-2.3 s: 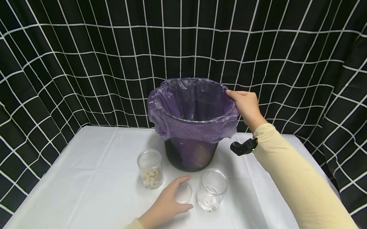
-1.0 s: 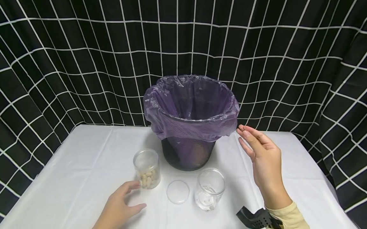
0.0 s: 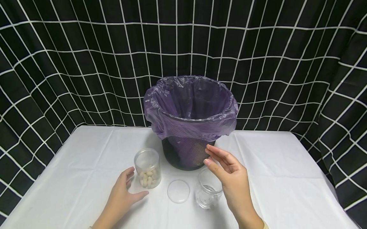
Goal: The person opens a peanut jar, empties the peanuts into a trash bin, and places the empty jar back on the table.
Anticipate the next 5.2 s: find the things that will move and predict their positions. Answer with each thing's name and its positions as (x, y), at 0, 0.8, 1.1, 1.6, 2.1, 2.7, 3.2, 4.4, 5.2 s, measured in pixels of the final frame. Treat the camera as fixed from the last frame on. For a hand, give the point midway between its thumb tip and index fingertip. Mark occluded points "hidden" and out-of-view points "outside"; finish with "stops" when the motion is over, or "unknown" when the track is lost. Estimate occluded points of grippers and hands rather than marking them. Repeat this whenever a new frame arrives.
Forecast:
clear plastic jar of peanuts: (148, 169) (148, 169) (147, 170) (147, 169) (148, 170) (148, 169) (153, 168) (177, 163) (183, 166)
clear plastic screw lid: (146, 158) (146, 159) (146, 159) (146, 159) (147, 159) (148, 160) (156, 159) (190, 153) (199, 157)
left hand: (153, 173) (157, 169) (157, 168) (158, 166) (160, 166) (161, 167) (164, 167) (183, 160) (186, 162)
right hand: (213, 151) (180, 162) (172, 161) (169, 157) (167, 155) (165, 156) (169, 154) (198, 150) (203, 152)

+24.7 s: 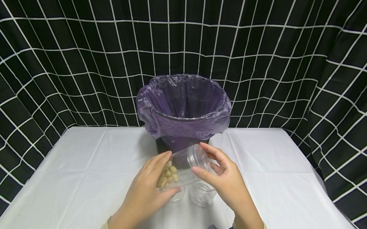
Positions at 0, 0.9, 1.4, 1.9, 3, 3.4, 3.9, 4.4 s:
clear plastic jar of peanuts: (180, 168) (180, 167) (180, 167) (174, 165) (144, 146) (138, 144) (127, 141) (120, 139)
clear plastic screw lid: (200, 160) (200, 160) (201, 159) (204, 157) (191, 162) (180, 169) (168, 178) (157, 182)
left hand: (185, 166) (184, 166) (185, 165) (179, 162) (152, 146) (146, 145) (138, 142) (130, 141)
right hand: (203, 152) (203, 151) (204, 151) (206, 150) (195, 155) (183, 162) (170, 169) (162, 173)

